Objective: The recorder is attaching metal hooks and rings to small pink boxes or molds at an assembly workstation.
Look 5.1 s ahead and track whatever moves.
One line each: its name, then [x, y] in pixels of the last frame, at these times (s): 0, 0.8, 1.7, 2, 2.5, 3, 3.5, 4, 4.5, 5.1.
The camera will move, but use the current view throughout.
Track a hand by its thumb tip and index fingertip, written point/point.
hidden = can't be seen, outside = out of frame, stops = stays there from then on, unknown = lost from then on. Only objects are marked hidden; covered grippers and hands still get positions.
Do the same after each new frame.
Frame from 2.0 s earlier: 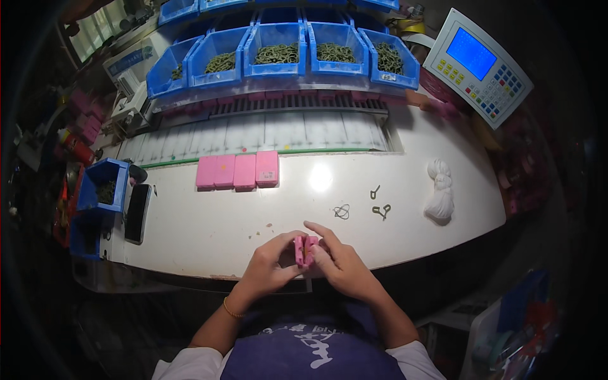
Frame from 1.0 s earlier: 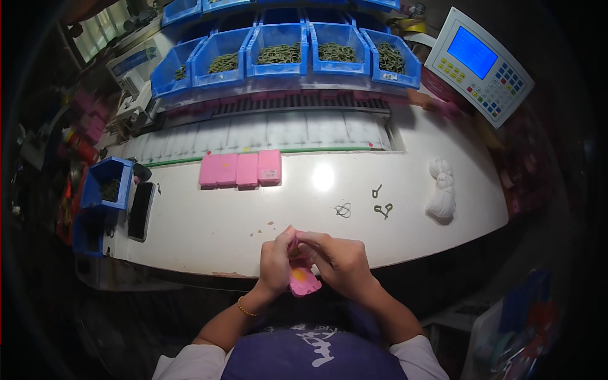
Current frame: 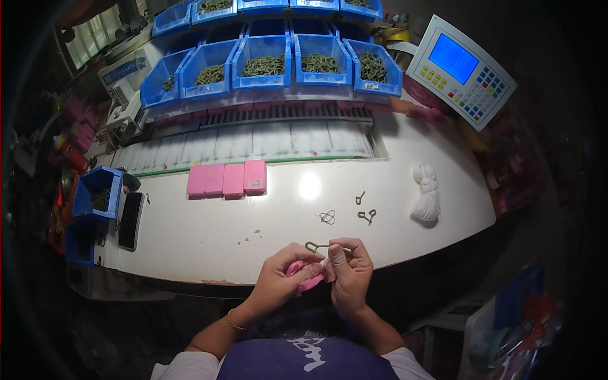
pink rubber mold: [305, 275] [300, 271] [301, 271] [303, 271] [318, 234] [312, 256] [292, 261] [293, 248] [300, 266] [300, 262]
green hook piece with stem: [313, 247] [308, 243] [310, 248] [312, 248] [331, 218] [361, 214] stops
white cloth powder pouch: [426, 195] [426, 195] [426, 195] [426, 195] [426, 195] [426, 195] [426, 195] [427, 188] [322, 249] [330, 247]
left hand: [319, 269]/[320, 261] [313, 255]/[317, 254] [315, 262]/[313, 259] [316, 260]/[315, 257] [327, 228]/[320, 225] [331, 258]/[326, 239] [274, 250]/[301, 234] [273, 206]/[308, 217] [288, 213]/[317, 222] [285, 217]/[313, 230]
right hand: [335, 248]/[330, 245] [322, 264]/[323, 259] [322, 263]/[323, 260] [324, 260]/[325, 260] [287, 300]/[288, 291] [320, 281]/[318, 260] [306, 283]/[315, 245] [421, 200]/[427, 180] [336, 264]/[315, 251] [339, 270]/[321, 259]

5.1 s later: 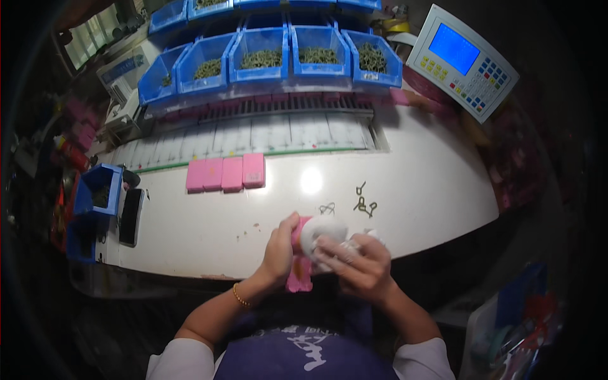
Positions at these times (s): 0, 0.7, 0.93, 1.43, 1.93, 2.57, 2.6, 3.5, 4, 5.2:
pink rubber mold: [300, 256] [313, 254] [332, 248] [338, 257] [268, 224] [278, 242] [285, 243] [306, 254] [295, 241] [314, 273]
dark rubber band: [327, 208] [327, 208] [327, 208] [327, 208] [327, 208] [317, 227] [314, 228] [304, 265] [334, 250] [319, 268]
white cloth powder pouch: [331, 241] [430, 194] stops
left hand: [285, 210]/[314, 224] [301, 214]/[325, 230] [310, 230]/[323, 242] [320, 266]/[320, 250] [270, 229]/[253, 225] [297, 240]/[287, 214] [300, 240]/[294, 216] [296, 241]/[293, 239] [284, 252]/[284, 227] [306, 280]/[312, 262]
right hand: [339, 264]/[321, 253] [347, 272]/[356, 222] [317, 264]/[322, 232] [324, 269]/[328, 254] [335, 231]/[335, 218] [322, 229]/[324, 227] [320, 231]/[321, 230] [311, 270]/[292, 271] [325, 262]/[328, 235] [323, 258]/[307, 255]

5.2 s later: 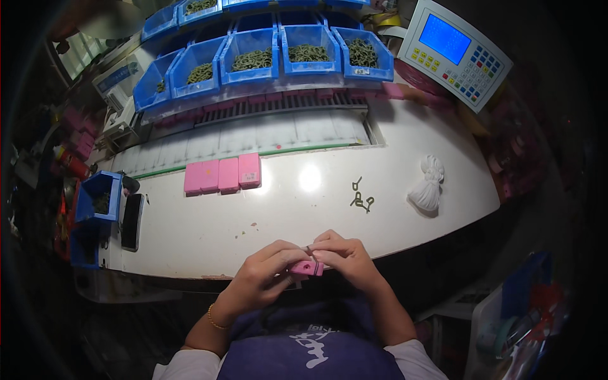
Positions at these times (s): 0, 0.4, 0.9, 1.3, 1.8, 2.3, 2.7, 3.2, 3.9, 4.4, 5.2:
pink rubber mold: [306, 268] [311, 266] [248, 212] [220, 138] [191, 137] stops
pink rubber mold with label: [250, 170] [250, 170] [250, 170] [250, 170] [254, 169] [308, 238] [302, 246] [302, 235] [314, 234] [316, 255] [309, 258]
green hook piece with stem: hidden hidden hidden hidden hidden hidden hidden [289, 240] [325, 233] [315, 230] [313, 234]
left hand: [303, 277]/[308, 258] [305, 274]/[311, 257] [269, 233]/[260, 207] [240, 147]/[227, 139] [282, 189]/[263, 160] [311, 252]/[305, 222] [311, 257]/[301, 231] [290, 250]/[284, 227] [306, 233]/[304, 217] [325, 244]/[330, 238] [319, 244]/[321, 240]
right hand: [321, 254]/[305, 251] [321, 240]/[316, 244] [344, 235]/[342, 245] [337, 239]/[347, 251] [337, 242]/[342, 249] [320, 239]/[309, 219] [313, 243]/[302, 226] [334, 230]/[334, 207] [334, 236]/[335, 234] [334, 238]/[338, 233] [330, 248]/[333, 242]

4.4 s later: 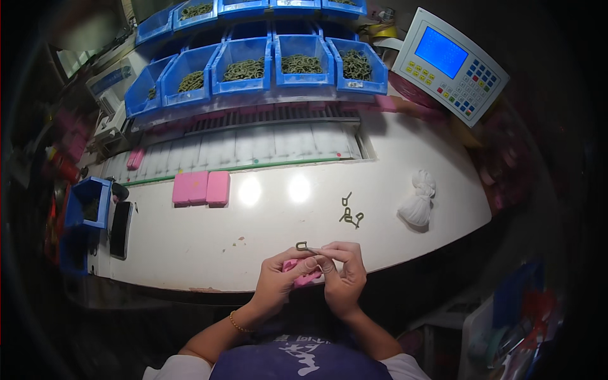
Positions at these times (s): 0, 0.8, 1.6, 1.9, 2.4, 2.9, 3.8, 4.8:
pink rubber mold with label: [303, 273] [295, 275] [291, 290] [286, 296] [284, 293] [286, 294] [294, 288] [301, 275]
green hook piece with stem: [302, 246] [300, 251] [293, 266] [291, 271] [289, 271] [291, 267] [295, 260] [344, 220]
left hand: [312, 261]/[317, 254] [306, 261]/[308, 256] [299, 273]/[306, 274] [294, 278]/[303, 281] [294, 279]/[300, 283] [295, 276]/[300, 277] [296, 266]/[300, 271] [296, 287]/[303, 259]
right hand: [321, 255]/[325, 250] [317, 264]/[320, 260] [317, 277]/[318, 276] [294, 306]/[296, 299] [318, 287]/[320, 283] [306, 289]/[307, 279] [318, 280]/[311, 271] [309, 289]/[309, 257]

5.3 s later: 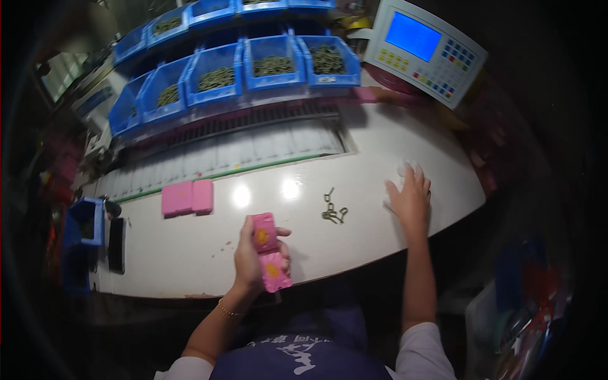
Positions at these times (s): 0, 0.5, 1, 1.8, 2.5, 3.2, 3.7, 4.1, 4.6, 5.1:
pink rubber mold with label: [270, 253] [274, 265] [269, 246] [289, 258] [276, 265] [219, 245] [174, 158] [170, 159] [165, 159] [165, 159]
white cloth powder pouch: [407, 185] [290, 245] [290, 274] [404, 206] stops
left hand: [242, 217]/[280, 234] [256, 224]/[286, 231] [254, 224]/[281, 226] [283, 255]/[292, 249] [276, 272]/[276, 259] [224, 251]/[212, 239] [185, 160]/[174, 161] [199, 156]/[178, 142] [344, 129]/[344, 104] [361, 109]/[353, 89]
right hand: [393, 184]/[405, 172] [309, 269]/[287, 257] [309, 300]/[283, 283] [297, 262]/[299, 247] [291, 271]/[294, 263] [281, 266]/[283, 263] [284, 265]/[286, 263] [418, 185]/[420, 185] [420, 113]/[427, 107] unknown

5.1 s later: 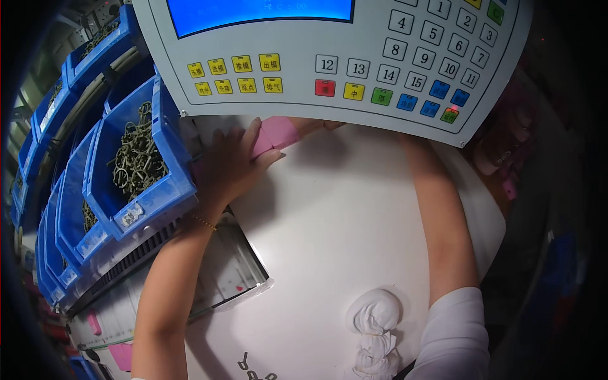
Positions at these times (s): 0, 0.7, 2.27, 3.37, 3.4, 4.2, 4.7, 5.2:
pink rubber mold: [134, 358] [134, 358] [134, 358] [134, 358] [134, 358] outside outside outside
row of pink and brown molds: [296, 127] [332, 185] [379, 255] outside stops
left hand: [276, 154]/[255, 123] [313, 224]/[285, 181] [209, 215]/[197, 184] outside outside outside outside outside

